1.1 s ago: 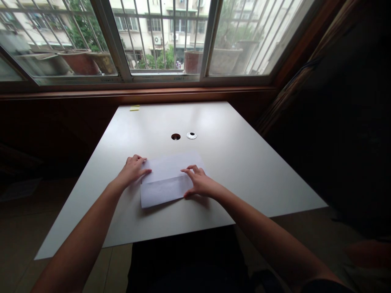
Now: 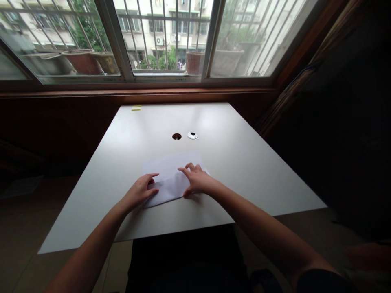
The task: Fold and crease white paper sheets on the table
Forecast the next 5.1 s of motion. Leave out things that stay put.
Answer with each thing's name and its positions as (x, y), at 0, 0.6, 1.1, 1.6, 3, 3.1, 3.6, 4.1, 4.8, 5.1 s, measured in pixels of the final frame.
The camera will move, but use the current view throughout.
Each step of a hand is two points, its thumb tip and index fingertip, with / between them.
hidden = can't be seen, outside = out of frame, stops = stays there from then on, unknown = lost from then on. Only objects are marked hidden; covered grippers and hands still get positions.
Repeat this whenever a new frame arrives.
white paper sheets folded together: (173, 177) (173, 178) (173, 178) (174, 178) (174, 177) (174, 176) (175, 172) (179, 167) (175, 179) (176, 178)
left hand: (158, 189)/(159, 176) (157, 189)/(161, 177) (157, 189)/(160, 177) (171, 210)/(181, 198) (178, 200)/(180, 190) (180, 197)/(183, 188) (178, 192)/(181, 190) (155, 184)/(159, 177) (153, 162)/(148, 154) (152, 161)/(150, 156)
right hand: (184, 199)/(179, 169) (173, 202)/(160, 174) (176, 200)/(168, 174) (188, 196)/(182, 175) (202, 190)/(198, 180) (203, 190)/(199, 180) (193, 192)/(190, 185) (202, 179)/(197, 177) (199, 193)/(191, 194) (194, 197)/(189, 193)

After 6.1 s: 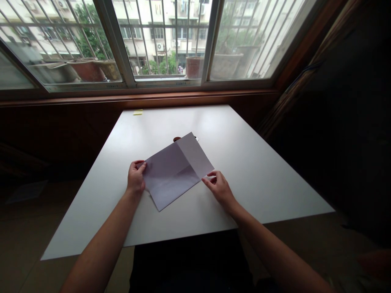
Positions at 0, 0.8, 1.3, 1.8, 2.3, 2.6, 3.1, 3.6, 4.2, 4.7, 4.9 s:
white paper sheets folded together: (177, 171) (181, 162) (172, 178) (178, 190) (179, 185) (179, 182) (179, 177) stops
left hand: (147, 163)/(142, 162) (146, 164)/(142, 159) (137, 160)/(134, 156) (150, 194)/(161, 192) (154, 216)/(169, 207) (164, 205)/(170, 205) (164, 194)/(163, 196) (165, 194)/(164, 175) (191, 201)/(199, 189) (192, 201)/(195, 186) (193, 200)/(195, 186)
right hand: (204, 179)/(210, 177) (204, 164)/(203, 164) (209, 174)/(203, 170) (203, 197)/(197, 198) (204, 197)/(198, 195) (204, 198)/(200, 196) (202, 188)/(203, 189) (201, 184)/(205, 187) (201, 183)/(205, 186) (208, 178)/(205, 172) (210, 178)/(204, 171)

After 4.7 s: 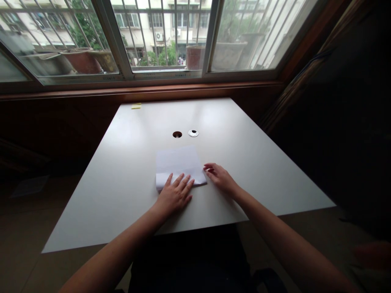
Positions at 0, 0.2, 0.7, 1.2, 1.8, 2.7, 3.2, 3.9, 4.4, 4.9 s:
left hand: (192, 196)/(194, 181) (192, 194)/(195, 180) (190, 192)/(195, 181) (182, 188)/(190, 182) (185, 189)/(195, 180) (196, 182)/(196, 169) (195, 180)/(196, 168) stops
right hand: (208, 173)/(205, 167) (210, 172)/(203, 166) (197, 155)/(193, 151) (194, 156)/(193, 151) (193, 158)/(193, 151) (193, 159)/(193, 151) (194, 160)/(193, 153) (198, 186)/(199, 164) stops

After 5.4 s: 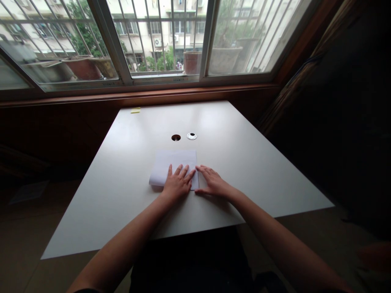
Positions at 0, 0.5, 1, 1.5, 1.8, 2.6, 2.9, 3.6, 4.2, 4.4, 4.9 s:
left hand: (192, 181)/(196, 170) (192, 181)/(194, 170) (191, 180)/(195, 170) (192, 181)/(195, 170) (192, 181)/(195, 170) (192, 181)/(195, 170) (192, 181)/(194, 170) (186, 198)/(192, 188) (185, 201)/(192, 188) (179, 199)/(185, 187) (156, 194)/(161, 182)

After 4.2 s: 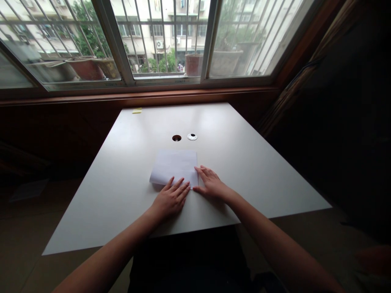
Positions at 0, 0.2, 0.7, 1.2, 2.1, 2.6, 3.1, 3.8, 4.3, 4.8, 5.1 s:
left hand: (185, 199)/(192, 187) (179, 197)/(185, 186) (156, 193)/(162, 181) (177, 191)/(182, 181) (162, 177)/(160, 166) (162, 175)/(157, 169) (161, 181)/(158, 170) (159, 172)/(156, 172) (158, 170)/(158, 165) (190, 205)/(191, 186) (176, 201)/(173, 181)

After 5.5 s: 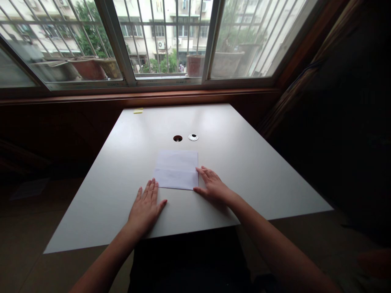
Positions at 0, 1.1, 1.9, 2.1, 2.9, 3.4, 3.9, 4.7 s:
left hand: (165, 201)/(160, 182) (178, 179)/(178, 168) (162, 175)/(157, 170) (161, 171)/(158, 168) (158, 169)/(162, 164) (189, 203)/(193, 188) (190, 203)/(192, 187) (168, 200)/(166, 181)

